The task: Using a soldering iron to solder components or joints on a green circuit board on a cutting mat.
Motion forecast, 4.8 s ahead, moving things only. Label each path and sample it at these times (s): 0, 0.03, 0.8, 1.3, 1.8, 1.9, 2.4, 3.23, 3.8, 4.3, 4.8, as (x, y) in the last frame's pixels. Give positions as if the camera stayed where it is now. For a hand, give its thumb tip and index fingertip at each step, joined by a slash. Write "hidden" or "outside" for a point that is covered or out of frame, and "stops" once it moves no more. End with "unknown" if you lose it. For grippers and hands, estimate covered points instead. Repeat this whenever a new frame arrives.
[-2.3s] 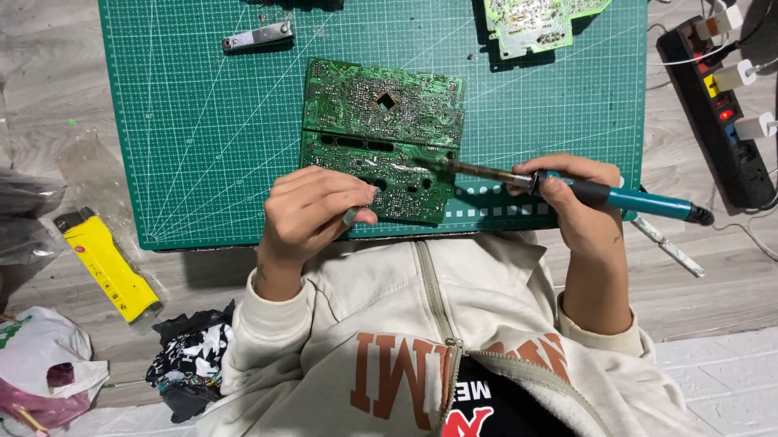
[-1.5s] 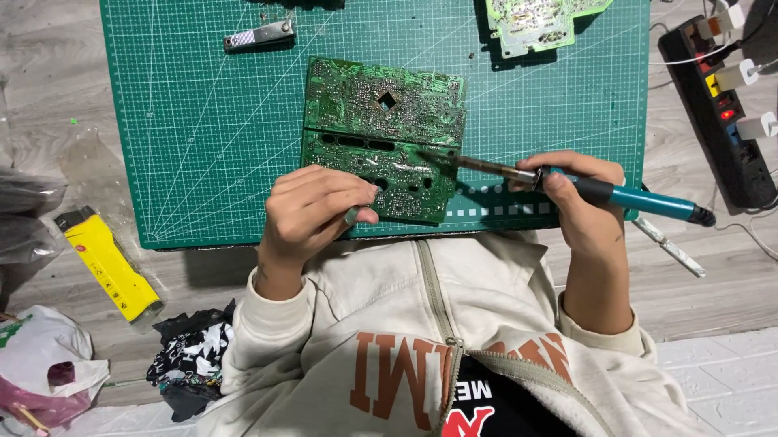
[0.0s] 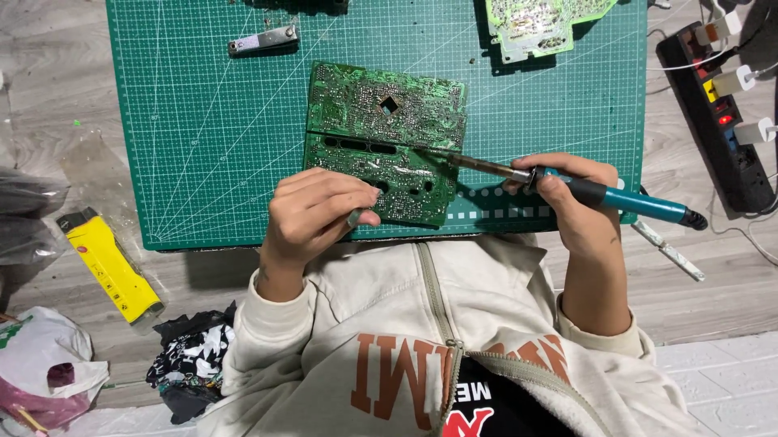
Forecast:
teal-handled soldering iron: (563, 185) (563, 184) (555, 181) (555, 183) (561, 180) (561, 179) (567, 180) (571, 183) (579, 179) (576, 172) (574, 170)
green circuit board with slots and a diamond-shaped hole: (384, 144) (384, 144) (384, 144) (384, 144) (384, 144) (384, 144) (383, 145) (400, 149) stops
thin metal tweezers: (359, 212) (358, 212) (357, 212) (357, 212) (357, 212) (356, 212) (345, 198) (335, 164) (333, 156) (332, 174) (332, 188)
left hand: (381, 216)/(377, 203) (380, 216)/(378, 203) (379, 215)/(376, 205) (379, 216)/(376, 203) (379, 215)/(376, 202) (378, 214)/(375, 203) (366, 195)/(366, 186) (357, 158)/(369, 163) (351, 153)/(362, 164) (355, 172)/(364, 165) (353, 179)/(358, 171)
right hand: (534, 175)/(516, 167) (533, 175)/(516, 166) (527, 169)/(507, 166) (526, 172)/(507, 168) (540, 166)/(516, 162) (542, 165)/(517, 161) (552, 166)/(528, 163) (559, 169)/(533, 166) (559, 157)/(532, 176) (559, 149)/(530, 168) (557, 146)/(528, 171)

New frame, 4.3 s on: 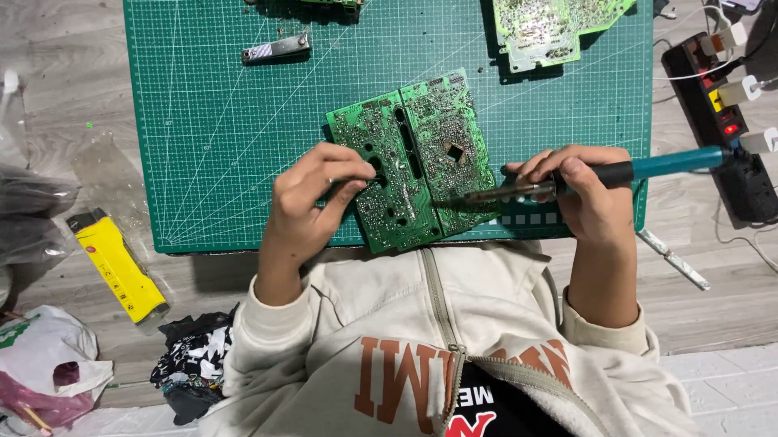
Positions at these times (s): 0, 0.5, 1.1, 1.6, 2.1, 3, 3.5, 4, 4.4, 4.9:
thin metal tweezers: (343, 180) (343, 193) stops
right hand: (567, 157)/(538, 176) (565, 154)/(535, 178) (570, 148)/(537, 170) (576, 147)/(541, 172) (582, 143)/(545, 169) (569, 152)/(536, 175) stops

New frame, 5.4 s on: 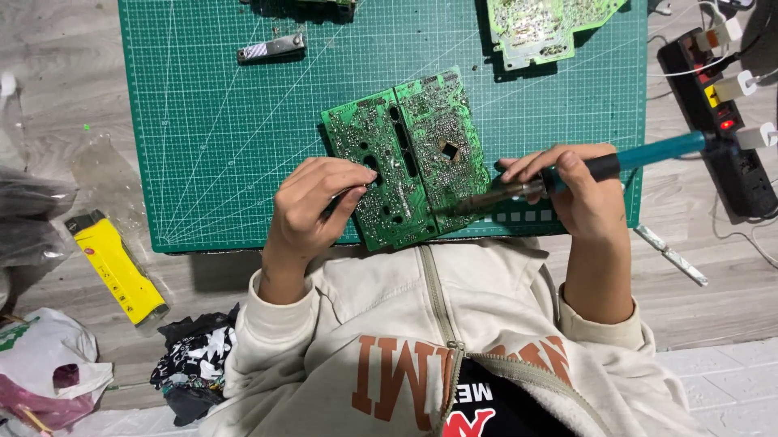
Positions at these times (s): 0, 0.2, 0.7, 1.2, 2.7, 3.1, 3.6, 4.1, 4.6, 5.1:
right hand: (563, 151)/(523, 176) (555, 152)/(521, 174) (553, 153)/(522, 178) (548, 156)/(518, 176) (543, 155)/(515, 173) (545, 156)/(515, 174) (549, 158)/(523, 182) (547, 160)/(521, 184) (550, 162)/(520, 184) (544, 170)/(516, 191)

